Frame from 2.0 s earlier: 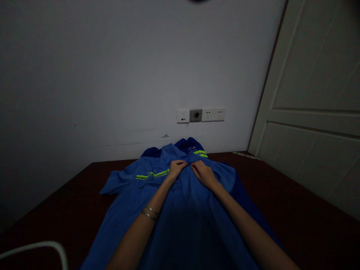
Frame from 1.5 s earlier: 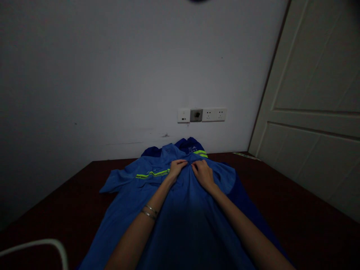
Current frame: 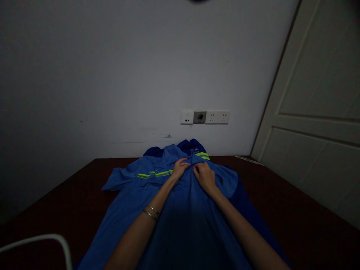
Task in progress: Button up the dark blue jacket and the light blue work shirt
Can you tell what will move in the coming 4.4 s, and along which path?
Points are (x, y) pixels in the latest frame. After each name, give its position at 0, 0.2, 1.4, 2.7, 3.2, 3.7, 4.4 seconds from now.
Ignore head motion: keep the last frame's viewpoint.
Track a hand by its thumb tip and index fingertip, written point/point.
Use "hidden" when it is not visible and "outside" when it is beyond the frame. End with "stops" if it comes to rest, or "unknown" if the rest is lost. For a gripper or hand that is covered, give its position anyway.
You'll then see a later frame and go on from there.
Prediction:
left hand: (189, 165)/(189, 159) (189, 166)/(189, 161) (190, 168)/(191, 167) (191, 168)/(193, 169) stops

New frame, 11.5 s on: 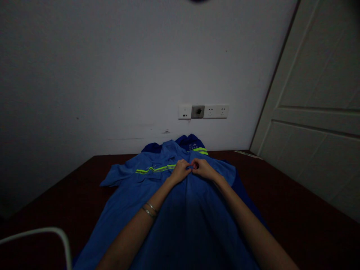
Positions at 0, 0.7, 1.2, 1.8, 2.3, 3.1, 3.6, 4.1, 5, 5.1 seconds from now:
light blue work shirt: (181, 193) (181, 193) (171, 202) stops
left hand: (191, 169)/(192, 168) (187, 167)/(189, 164) (161, 193)/(166, 192) (167, 187)/(170, 187) (170, 186)/(173, 187) (167, 186)/(170, 187) (168, 185)/(172, 185) stops
right hand: (194, 170)/(191, 167) (198, 166)/(194, 164) (178, 190)/(173, 191) (176, 203)/(171, 199) (177, 202)/(172, 199) (176, 188)/(180, 186) (181, 184)/(179, 184) (178, 178)/(177, 181) (176, 180)/(175, 181) (176, 180)/(175, 181)

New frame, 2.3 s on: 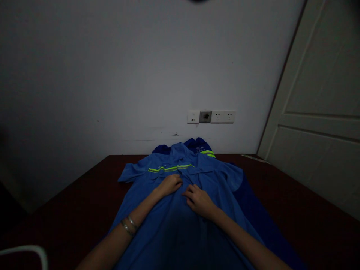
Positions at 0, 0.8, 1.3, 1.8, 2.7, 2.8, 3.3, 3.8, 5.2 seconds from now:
left hand: (181, 184)/(183, 186) (178, 183)/(181, 185) (179, 182)/(183, 183) (181, 181)/(184, 181) (181, 183)/(184, 183) (181, 183)/(183, 181) (181, 182)/(179, 180) (181, 183)/(179, 182) (181, 184)/(180, 178)
right hand: (188, 199)/(183, 196) (187, 185)/(190, 185) (191, 182)/(189, 183) (189, 176)/(188, 179) (187, 178)/(185, 180) (187, 178)/(185, 180) (186, 180)/(183, 181) (189, 178)/(184, 181) (186, 184)/(183, 185)

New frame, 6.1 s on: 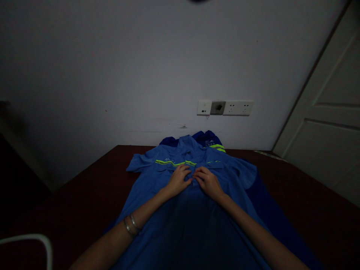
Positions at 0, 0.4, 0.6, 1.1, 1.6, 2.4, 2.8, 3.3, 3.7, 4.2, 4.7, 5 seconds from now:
left hand: (192, 180)/(194, 174) (191, 178)/(194, 177) (190, 177)/(193, 177) (189, 177)/(195, 177) (190, 176)/(195, 175) (190, 176)/(193, 175) (191, 176)/(194, 172) (191, 175)/(194, 174) (191, 175)/(193, 175) (191, 175)/(192, 176) (189, 175)/(191, 172) (185, 189)/(187, 190)
right hand: (196, 177)/(192, 177) (195, 177)/(192, 177) (196, 177)/(192, 177) (195, 177)/(192, 177) (196, 177)/(193, 177) (194, 178)/(193, 178) (196, 175)/(194, 174) (194, 175)/(191, 174) (194, 174)/(193, 174) (195, 174)/(193, 174) (203, 170)/(199, 166) (203, 169)/(199, 167)

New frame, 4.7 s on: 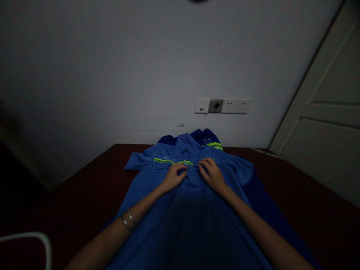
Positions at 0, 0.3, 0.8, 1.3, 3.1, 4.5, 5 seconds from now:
light blue work shirt: (188, 190) (189, 191) (188, 196) (187, 201) (187, 202) (188, 199) (188, 196)
left hand: (186, 172)/(189, 170) (183, 186)/(185, 187) (178, 207)/(181, 208) (187, 203)/(185, 202) unknown
right hand: (201, 167)/(197, 164) (201, 167)/(197, 165) (195, 173)/(191, 171) (197, 186)/(192, 184) (200, 206)/(200, 200) (204, 187)/(204, 185) (200, 186)/(200, 184)

